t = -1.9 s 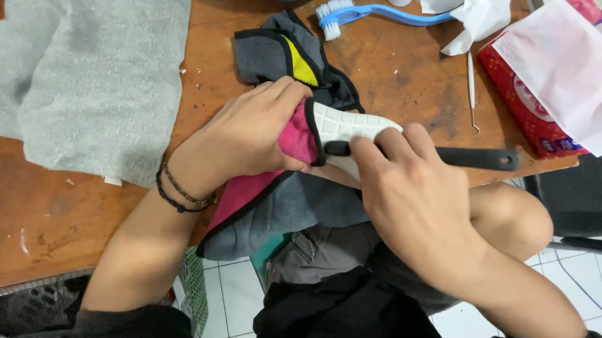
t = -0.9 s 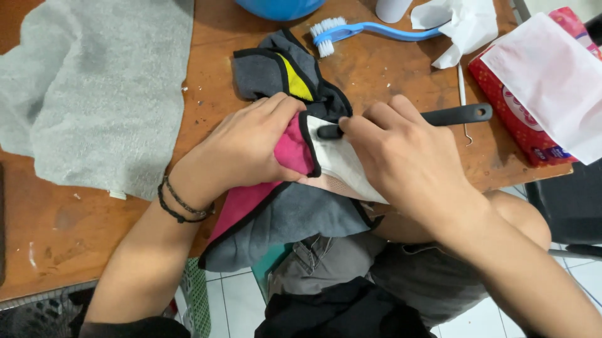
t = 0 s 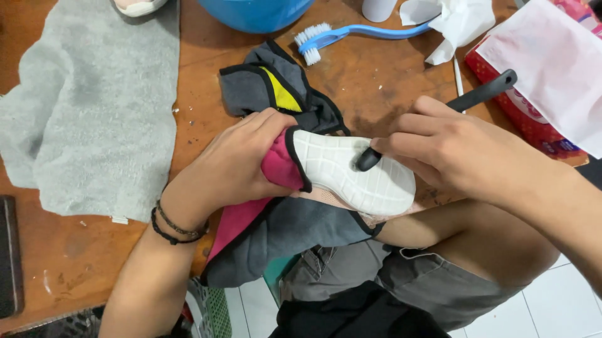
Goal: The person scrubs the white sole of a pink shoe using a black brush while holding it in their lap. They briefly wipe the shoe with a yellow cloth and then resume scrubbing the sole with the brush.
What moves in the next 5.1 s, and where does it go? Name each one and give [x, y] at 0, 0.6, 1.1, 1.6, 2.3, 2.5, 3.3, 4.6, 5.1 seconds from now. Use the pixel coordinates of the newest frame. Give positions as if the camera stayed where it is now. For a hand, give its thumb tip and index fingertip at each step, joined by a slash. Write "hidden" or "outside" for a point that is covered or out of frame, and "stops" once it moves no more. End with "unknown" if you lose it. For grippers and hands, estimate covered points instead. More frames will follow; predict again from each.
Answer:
pink shoe with white sole: [337, 171] [336, 185] [336, 190] [334, 185] [335, 186] [333, 185] [334, 186] [330, 173] [331, 172]
black brush: [437, 116] [449, 126] [403, 113] [425, 115] [458, 143] [425, 118] [457, 153] [474, 213] [471, 216]
left hand: [298, 195]/[297, 133] [300, 200]/[313, 142] [296, 201]/[309, 141] [302, 192]/[310, 141] [303, 190]/[313, 142] [300, 191]/[314, 142] [301, 196]/[313, 143] [300, 189]/[304, 128] [296, 194]/[306, 127]
right hand: [395, 156]/[378, 148] [416, 184]/[389, 164] [368, 162]/[351, 154] [387, 165]/[381, 159] [418, 193]/[401, 175] [379, 161]/[375, 153] [409, 191]/[393, 172] [428, 226]/[423, 215] [423, 236]/[419, 223]

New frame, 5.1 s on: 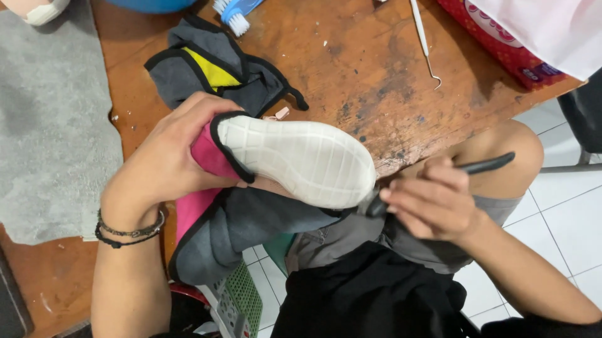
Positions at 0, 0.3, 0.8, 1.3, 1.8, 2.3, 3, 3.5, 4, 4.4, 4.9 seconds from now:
black brush: [442, 178] [452, 162] [441, 181] [449, 172] [451, 174] [453, 177] [455, 194] [442, 200] [439, 193] [429, 207] [419, 212]
right hand: [393, 208]/[386, 195] [406, 180]/[401, 165] [395, 199]/[393, 185] [404, 192]/[401, 177] [406, 191]/[403, 177] [402, 201]/[397, 184] [396, 220]/[380, 205] [383, 228]/[365, 210] [385, 229]/[367, 203] [377, 236]/[359, 212] [376, 235]/[356, 214]

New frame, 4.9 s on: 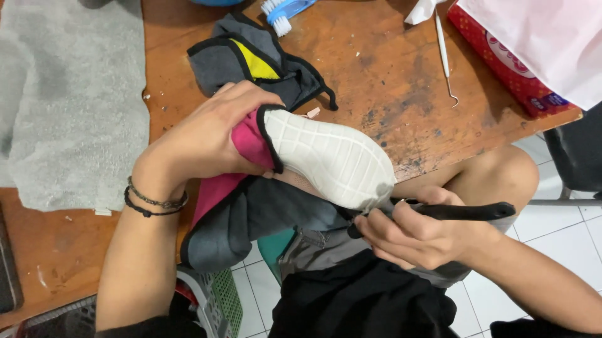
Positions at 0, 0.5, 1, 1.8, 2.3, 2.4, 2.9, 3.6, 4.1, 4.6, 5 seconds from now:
pink shoe with white sole: [316, 154] [315, 154] [308, 159] [311, 161] [311, 165] stops
black brush: [433, 214] [454, 173] [458, 166] [457, 125] [450, 133] [446, 127] [449, 122] [439, 141] [442, 122] [444, 124] [418, 159]
left hand: [273, 174]/[284, 110] [270, 177]/[285, 113] [265, 178]/[285, 117] [268, 176]/[287, 118] [270, 176]/[286, 118] [271, 176]/[287, 116] [275, 172]/[286, 118] [275, 173]/[288, 122] [278, 176]/[289, 123] [271, 182]/[281, 119] [263, 181]/[276, 112]
right hand: [389, 233]/[372, 212] [404, 204]/[393, 194] [416, 201]/[399, 189] [415, 167]/[405, 163] [408, 176]/[400, 175] [407, 176]/[399, 178] [408, 179]/[398, 178] [407, 179]/[394, 183] [409, 170]/[397, 173] [404, 178]/[392, 181] [389, 190]/[385, 198]

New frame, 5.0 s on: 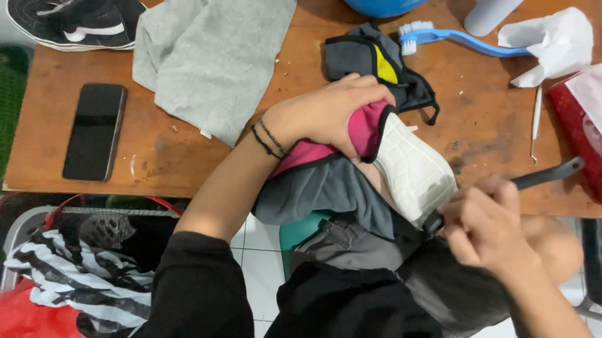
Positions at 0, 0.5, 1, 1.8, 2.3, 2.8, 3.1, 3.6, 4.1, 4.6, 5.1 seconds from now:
pink shoe with white sole: [404, 164] [413, 166] [409, 158] [414, 155] [415, 159] stops
black brush: [504, 189] [516, 191] [507, 189] [536, 162] [556, 151] [568, 169] [557, 159] [542, 157] [535, 164] [514, 162] [524, 127]
pink and gray cloth: [329, 171] [339, 178] [335, 173] [342, 169] stops
left hand: [354, 163]/[390, 110] [360, 172]/[389, 114] [362, 169]/[391, 110] [374, 167]/[390, 112] [376, 163]/[392, 111] [376, 165]/[393, 110] [377, 163]/[396, 114] [367, 164]/[394, 114] stops
right hand: [465, 208]/[458, 214] [465, 215]/[462, 220] [460, 214]/[455, 218] [486, 196]/[468, 196] [506, 183]/[487, 183] [496, 200]/[477, 197] [504, 186]/[484, 186] [483, 195]/[474, 200] [475, 200]/[454, 187] [465, 191]/[443, 180] [499, 118]/[497, 110]

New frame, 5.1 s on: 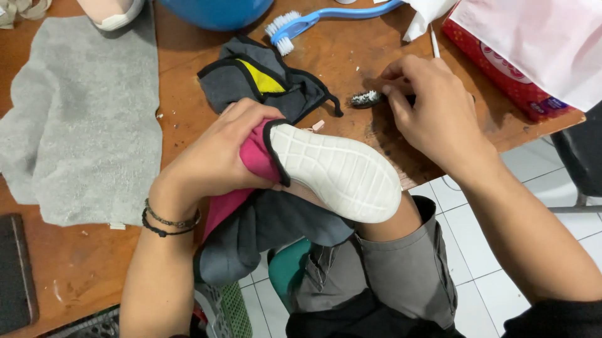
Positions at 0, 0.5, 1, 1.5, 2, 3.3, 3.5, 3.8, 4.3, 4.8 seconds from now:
pink shoe with white sole: [324, 168] [323, 168] [322, 169] [294, 173] [315, 163] [313, 165] [313, 165] [312, 165] [314, 172] [318, 173]
black brush: [412, 96] [417, 112] stops
yellow and gray cloth: [262, 81] [262, 80] [376, 128] [353, 145] [367, 173] [356, 212] [384, 196] [349, 208] [369, 193] [376, 275]
right hand: [393, 90]/[388, 82] [299, 102]/[309, 81] [487, 166]/[414, 149] [341, 187]/[341, 135] [379, 238]/[361, 238] [372, 249]/[343, 253] [408, 214]/[381, 204] [366, 264]/[342, 260] [381, 260]/[356, 247] [453, 299]/[429, 315]

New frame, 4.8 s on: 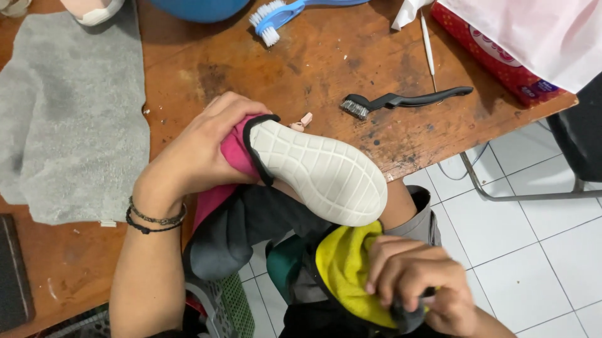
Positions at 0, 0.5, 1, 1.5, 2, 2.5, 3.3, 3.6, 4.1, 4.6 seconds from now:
pink shoe with white sole: [307, 167] [305, 168] [309, 167] [307, 168] [312, 167] [306, 198] [310, 163] stops
black brush: [406, 101] [406, 101] [406, 101] [406, 101] [406, 101] [406, 101] [402, 102] [423, 115] [466, 160] [441, 167]
yellow and gray cloth: [362, 268] [364, 190] [397, 270] [352, 281] [332, 264] [105, 52] [212, 59] stops
pink and gray cloth: [242, 202] [241, 203] [241, 202] [242, 203] [240, 204] [236, 214] [245, 204] stops
left hand: [269, 180]/[272, 121] [267, 181]/[273, 123] [270, 181]/[273, 121] [264, 181]/[271, 119] [270, 186]/[270, 118] [272, 176]/[269, 102] [270, 182]/[272, 114] stops
right hand: [437, 289]/[415, 306] [364, 231]/[359, 204] [470, 288]/[456, 270] [330, 305]/[317, 296] [361, 274]/[336, 267] [200, 117]/[177, 109] [401, 107]/[390, 97] [429, 120]/[420, 97] [457, 157]/[452, 135] [418, 165]/[415, 162]

